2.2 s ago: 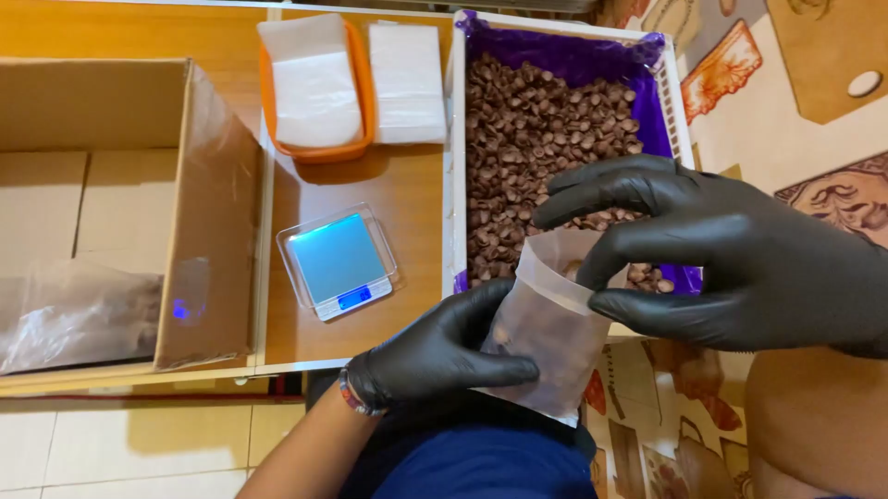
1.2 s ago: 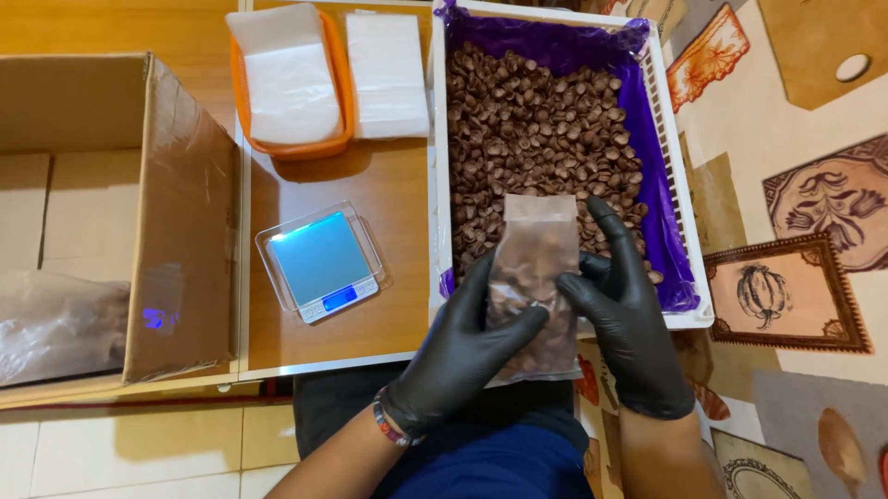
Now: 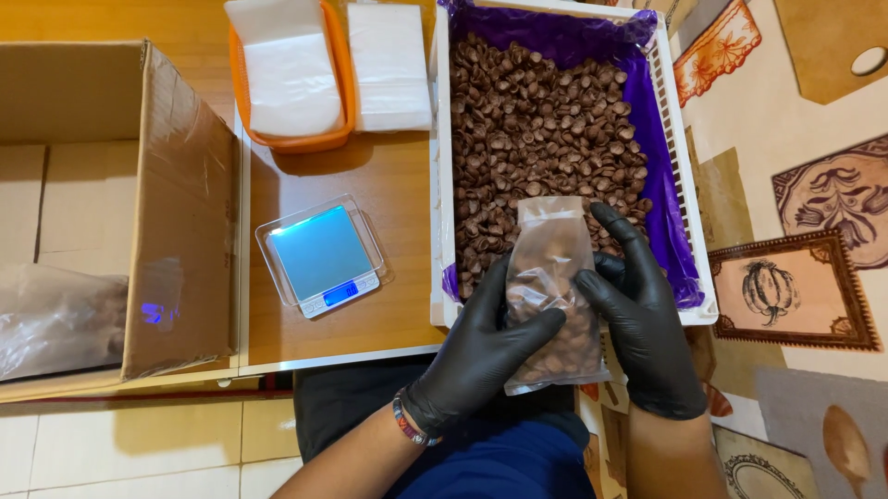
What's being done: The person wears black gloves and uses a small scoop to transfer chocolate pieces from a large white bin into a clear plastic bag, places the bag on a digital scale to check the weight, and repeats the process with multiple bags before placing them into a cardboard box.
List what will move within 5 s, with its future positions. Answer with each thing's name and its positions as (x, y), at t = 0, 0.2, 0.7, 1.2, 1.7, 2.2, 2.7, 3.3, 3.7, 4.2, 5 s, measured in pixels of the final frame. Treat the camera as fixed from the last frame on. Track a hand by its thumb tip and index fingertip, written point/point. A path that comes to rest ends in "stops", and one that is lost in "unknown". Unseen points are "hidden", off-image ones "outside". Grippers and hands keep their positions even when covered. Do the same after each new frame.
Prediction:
clear plastic bag of chocolate pieces: (552, 295) (552, 299) (560, 306) (561, 301) (559, 304) (577, 273) (495, 354) (445, 362) (368, 310) (304, 257) (324, 240)
left hand: (559, 310)/(546, 243) (553, 309)/(523, 234) (556, 297)/(564, 242) (561, 299)/(564, 240) (561, 296)/(570, 239) (568, 337)/(568, 269) (459, 407)/(482, 334) (408, 403)/(429, 345) (331, 337)/(331, 272) (261, 312)/(268, 286) (296, 298)/(270, 274)
right hand: (580, 270)/(593, 203) (578, 274)/(590, 204) (582, 275)/(579, 215) (583, 274)/(591, 206) (584, 272)/(588, 207) (603, 280)/(650, 199) (603, 378)/(581, 378) (431, 293)/(408, 282) (372, 232)/(336, 220) (293, 202)/(265, 197) (364, 196)/(336, 171)

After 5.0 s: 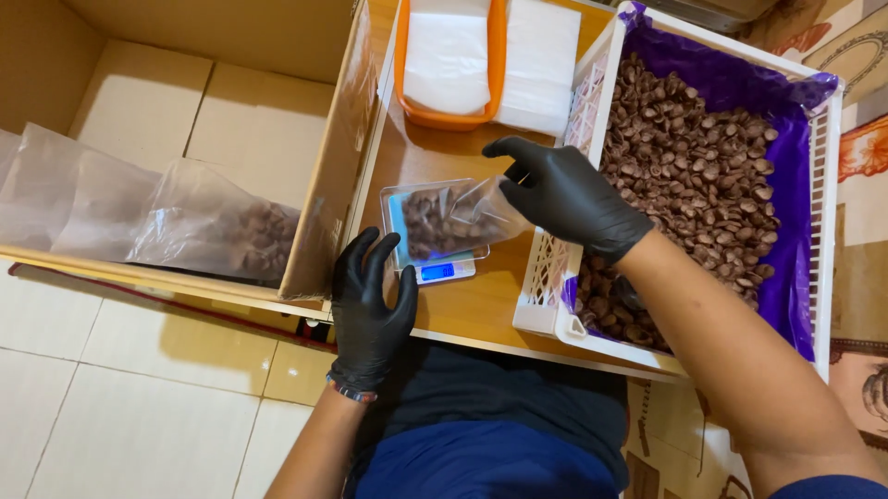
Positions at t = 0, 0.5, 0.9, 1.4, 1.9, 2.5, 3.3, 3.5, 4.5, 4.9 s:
clear plastic bag of chocolate pieces: (455, 218) (444, 221) (452, 222) (452, 222) (452, 222) (452, 222) (452, 222) (452, 222) (494, 269) (559, 329)
left hand: (409, 264)/(397, 235) (406, 266)/(394, 233) (397, 281)/(379, 245) (397, 287)/(381, 252) (398, 287)/(384, 250) (399, 287)/(385, 252) (421, 270)/(415, 236) (446, 246)/(445, 220) (516, 294)/(464, 222) (513, 338)/(519, 281)
right hand: (506, 186)/(485, 155) (500, 196)/(477, 156) (545, 243)/(542, 187) (601, 316)/(611, 274) (589, 316)/(599, 277) (630, 318)/(640, 287) (594, 284)/(594, 256) (543, 227)/(553, 209) (514, 234)/(519, 238) (627, 299)/(626, 259)

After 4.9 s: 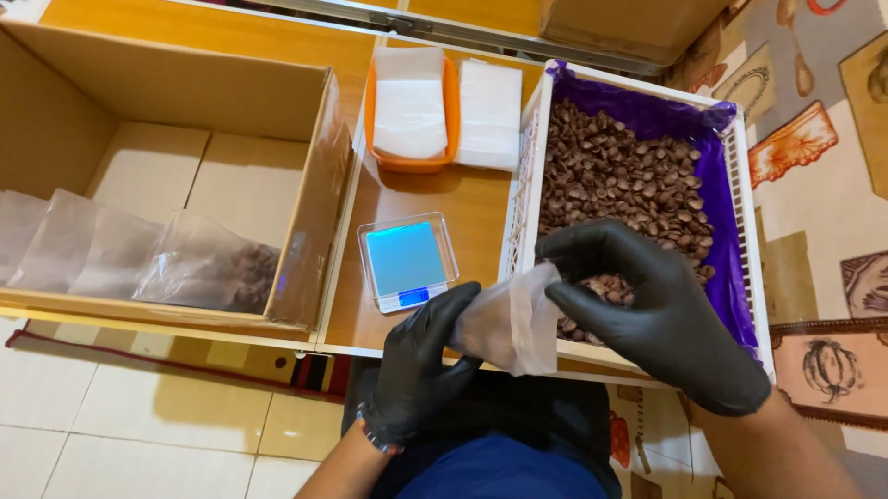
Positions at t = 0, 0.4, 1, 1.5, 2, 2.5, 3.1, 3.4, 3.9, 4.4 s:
clear plastic bag of chocolate pieces: (505, 324) (518, 347) (501, 374) (485, 388) (491, 404) (482, 406) (484, 361) (489, 349) (473, 325) (470, 322)
left hand: (477, 344)/(474, 290) (482, 366)/(482, 311) (481, 408)/(490, 340) (452, 411)/(470, 366) (452, 422)/(480, 369) (443, 421)/(468, 385) (450, 395)/(461, 353) (455, 384)/(467, 330) (449, 364)/(451, 317) (446, 360)/(442, 320)
right hand: (550, 288)/(544, 255) (555, 319)/(534, 288) (523, 338)/(511, 334) (502, 341)/(480, 340) (508, 360)/(514, 371) (515, 351)/(504, 346) (533, 311)/(515, 280) (537, 316)/(547, 315) (563, 277)/(569, 273) (502, 333)/(517, 305)

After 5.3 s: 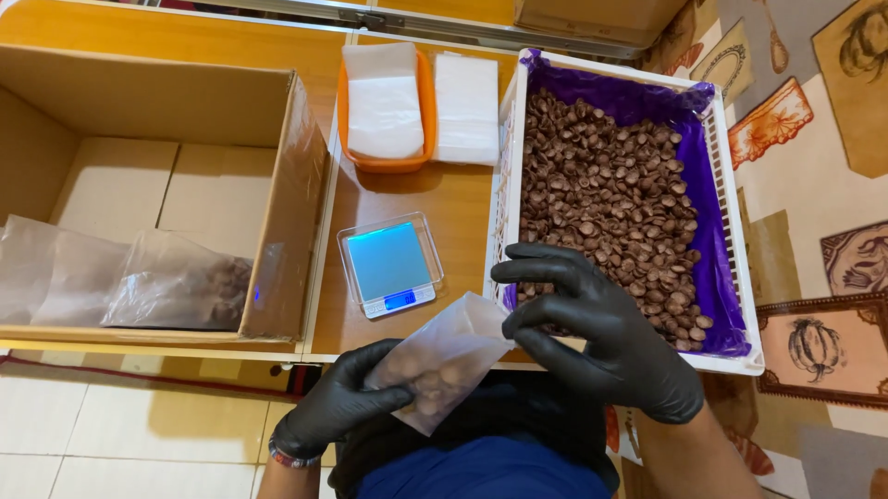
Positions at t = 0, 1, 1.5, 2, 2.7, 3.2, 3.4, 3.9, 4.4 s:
clear plastic bag of chocolate pieces: (440, 363) (434, 354) (437, 380) (457, 354) (457, 372) (469, 400) (474, 411) (471, 420) (468, 423)
left hand: (415, 392)/(423, 349) (406, 389)/(415, 345) (399, 429)/(424, 371) (423, 399)/(425, 338) (428, 414)/(437, 361) (425, 439)/(444, 373) (429, 442)/(452, 378) (411, 445)/(448, 394) (406, 441)/(448, 401)
right hand: (520, 332)/(506, 332) (518, 337)/(498, 312) (526, 359)/(496, 349) (512, 325)/(508, 327) (509, 336)/(499, 308) (499, 331)/(484, 313) (494, 347)/(475, 337) (487, 354)/(465, 343) (482, 353)/(448, 349)

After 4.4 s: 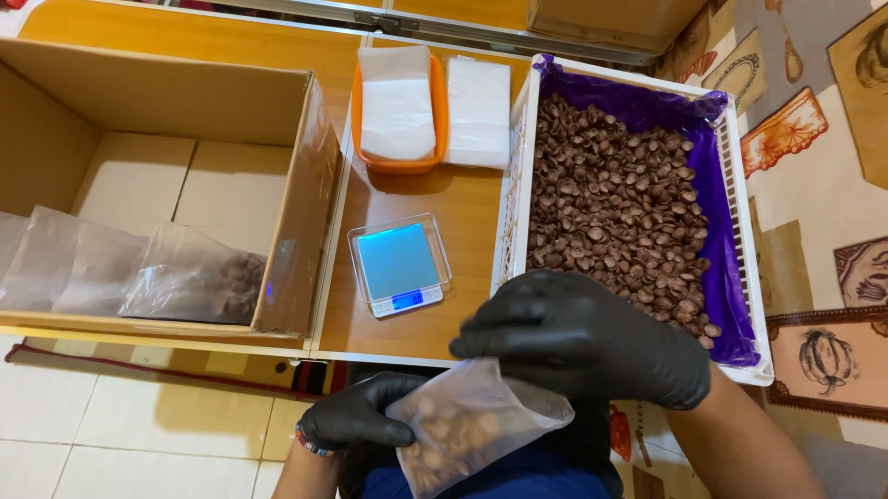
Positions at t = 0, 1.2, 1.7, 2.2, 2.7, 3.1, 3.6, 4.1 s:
clear plastic bag of chocolate pieces: (475, 424) (451, 348) (447, 348) (469, 350) (470, 350) (468, 357) (474, 353) (480, 358)
left hand: (411, 440)/(453, 402) (428, 391)/(428, 338) (424, 391)/(426, 342) (432, 386)/(425, 333) (476, 398)/(459, 378) (472, 378)/(455, 376) (469, 358)/(474, 358) (475, 356)/(456, 373)
right hand: (491, 354)/(458, 349) (479, 349)/(502, 335) (498, 354)/(500, 345) (461, 364)/(468, 357) (496, 368)/(483, 373) (492, 390)/(499, 376) (501, 382)/(508, 359) (512, 383)/(511, 364)

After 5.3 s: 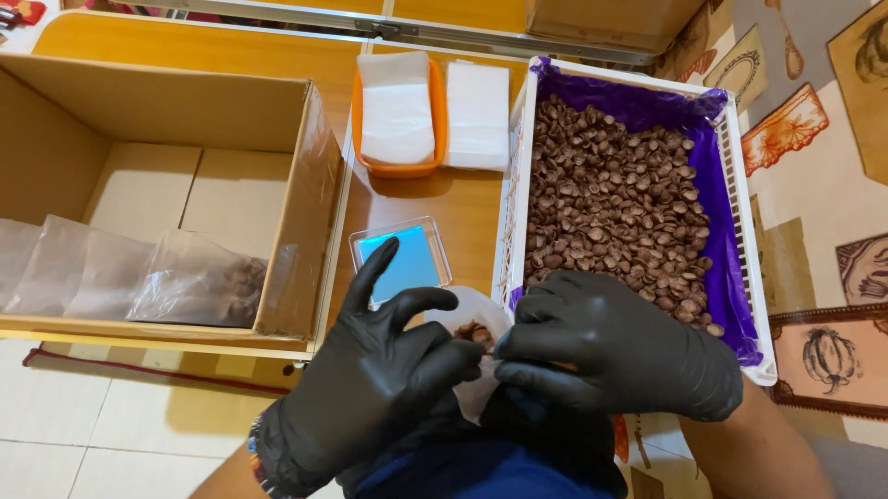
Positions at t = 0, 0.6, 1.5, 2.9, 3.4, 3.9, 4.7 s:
clear plastic bag of chocolate pieces: (473, 344) (469, 338) (459, 294) (490, 418) (454, 376) (443, 352) (460, 358)
left hand: (452, 338)/(476, 344) (471, 353)/(467, 348) (481, 391)/(426, 279) (449, 469)/(471, 379) (435, 436)/(442, 372) (441, 417)/(429, 348) (423, 362)/(442, 361)
right hand: (503, 372)/(503, 357) (488, 384)/(497, 363) (455, 304)/(475, 307) (474, 353)/(452, 344) (483, 314)/(461, 293) (487, 363)/(469, 258) (495, 351)/(488, 322)

